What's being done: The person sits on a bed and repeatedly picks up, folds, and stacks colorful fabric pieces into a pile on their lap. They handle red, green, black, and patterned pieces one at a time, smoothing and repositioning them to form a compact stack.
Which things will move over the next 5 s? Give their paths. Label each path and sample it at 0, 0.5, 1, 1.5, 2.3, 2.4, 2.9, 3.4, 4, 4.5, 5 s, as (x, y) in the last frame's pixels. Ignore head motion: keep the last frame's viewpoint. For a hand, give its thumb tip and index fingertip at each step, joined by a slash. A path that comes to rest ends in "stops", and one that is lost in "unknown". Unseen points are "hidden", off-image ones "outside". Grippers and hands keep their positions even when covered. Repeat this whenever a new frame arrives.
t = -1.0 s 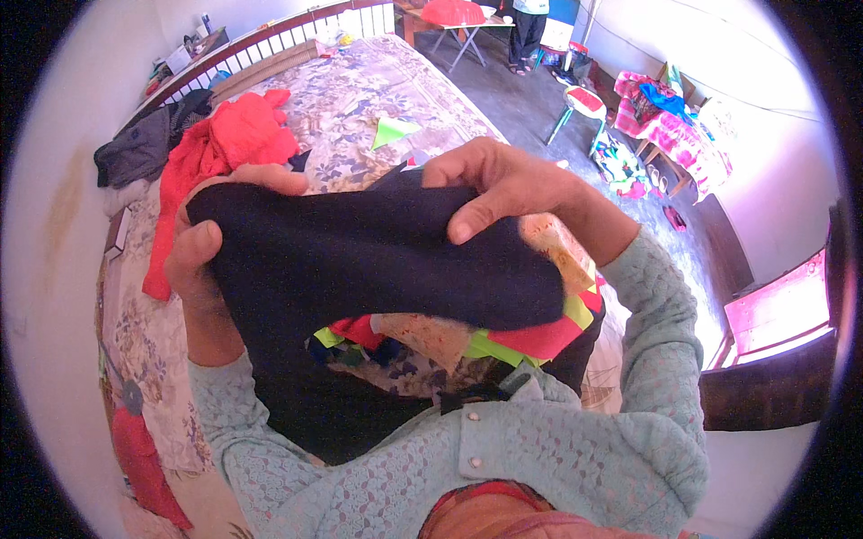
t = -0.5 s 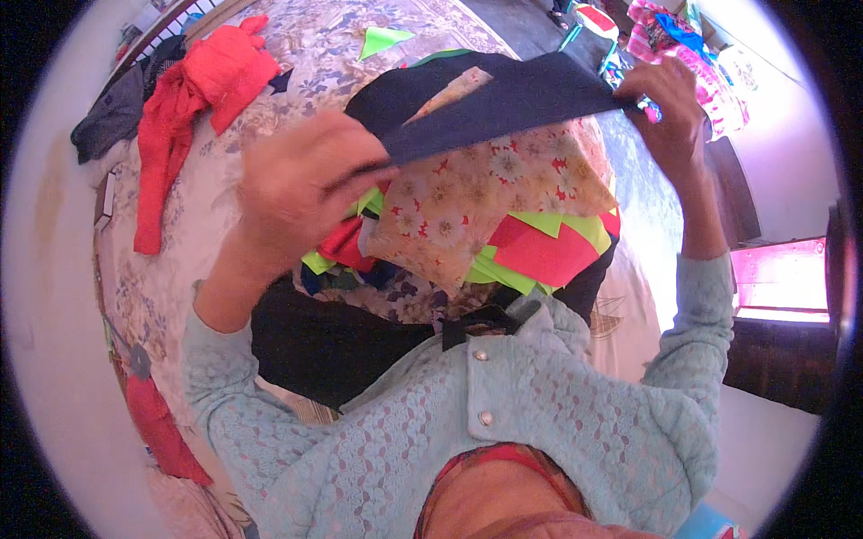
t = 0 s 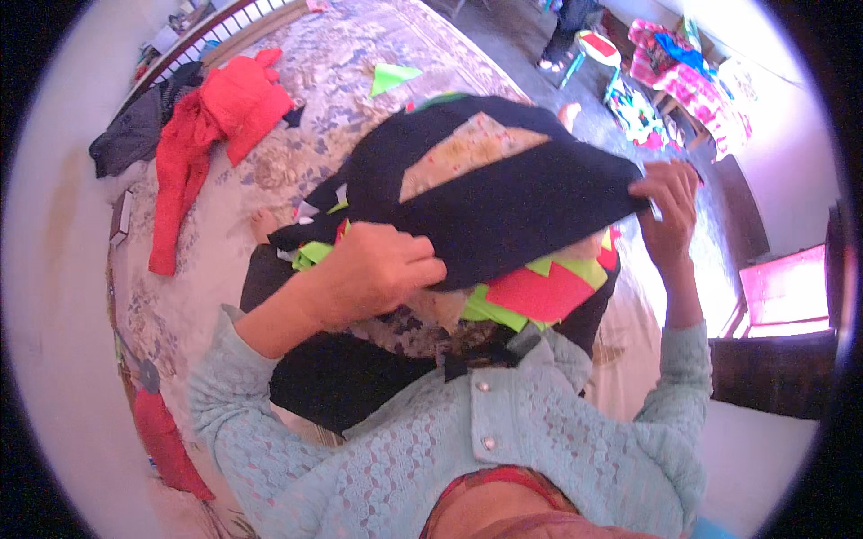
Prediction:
wide black fabric strip: (512, 209) (480, 253) stops
bunch of black, green and gray fabric scraps: (313, 232) (313, 232) (313, 232) (313, 232) (313, 232) (313, 232) (313, 232) (313, 232) (327, 209) (280, 175) (301, 188)
left hand: (413, 289)/(428, 276) (437, 279)/(434, 239) (430, 250)/(444, 195) (441, 247)/(454, 193) (416, 242)/(433, 195) (380, 193)/(385, 169) (326, 291)/(329, 242) (306, 296)/(332, 254) (318, 248)/(336, 233) (259, 174)/(267, 156) (264, 205)/(274, 194)
right hand: (634, 200)/(635, 190) (655, 210)/(629, 135) (487, 192)/(451, 106) (486, 193)/(457, 135) (385, 151)/(373, 149) (382, 153)/(371, 152) (375, 168)/(366, 155) (377, 168)/(369, 155) (388, 159)/(378, 147) (394, 154)/(380, 143) (396, 149)/(383, 139)

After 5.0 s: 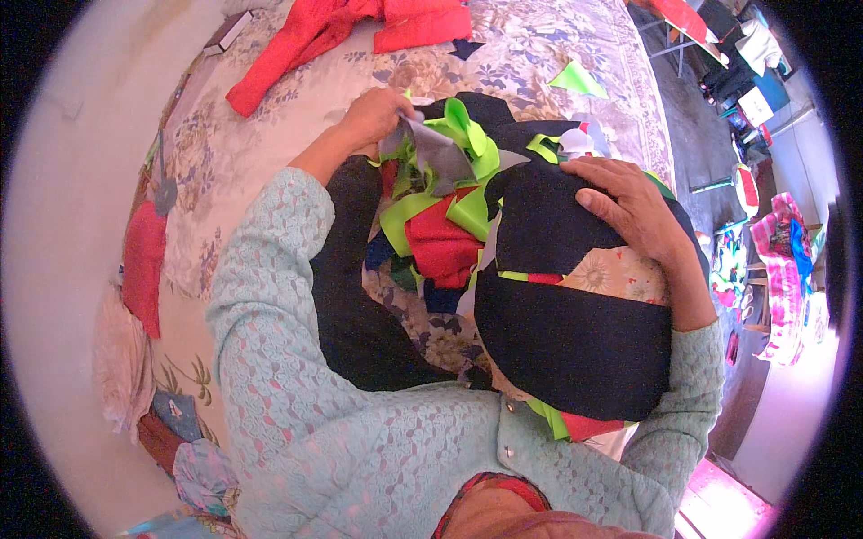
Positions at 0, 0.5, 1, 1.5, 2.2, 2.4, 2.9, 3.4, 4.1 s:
bunch of black, green and gray fabric scraps: (452, 141) (443, 150) (451, 143) (461, 142) (500, 150) stops
neon green fabric piece: hidden (451, 134) (457, 133) (459, 131) (482, 128) (490, 137) (558, 156) (562, 182) (553, 163)
left hand: (389, 118)/(407, 114) (379, 167)/(388, 159) (446, 179)/(455, 168) (449, 176)/(461, 153) (478, 125)/(485, 113) (488, 107)/(496, 89) (556, 138)/(570, 113) (569, 183)/(587, 148) (527, 165)/(553, 146)
right hand: (583, 196)/(572, 168) (582, 196)/(573, 166) (575, 199)/(567, 170) (575, 200)/(566, 172) (572, 197)/(560, 168) (572, 199)/(562, 164) (567, 200)/(579, 120) (566, 210)/(575, 176) (588, 186)/(588, 169)

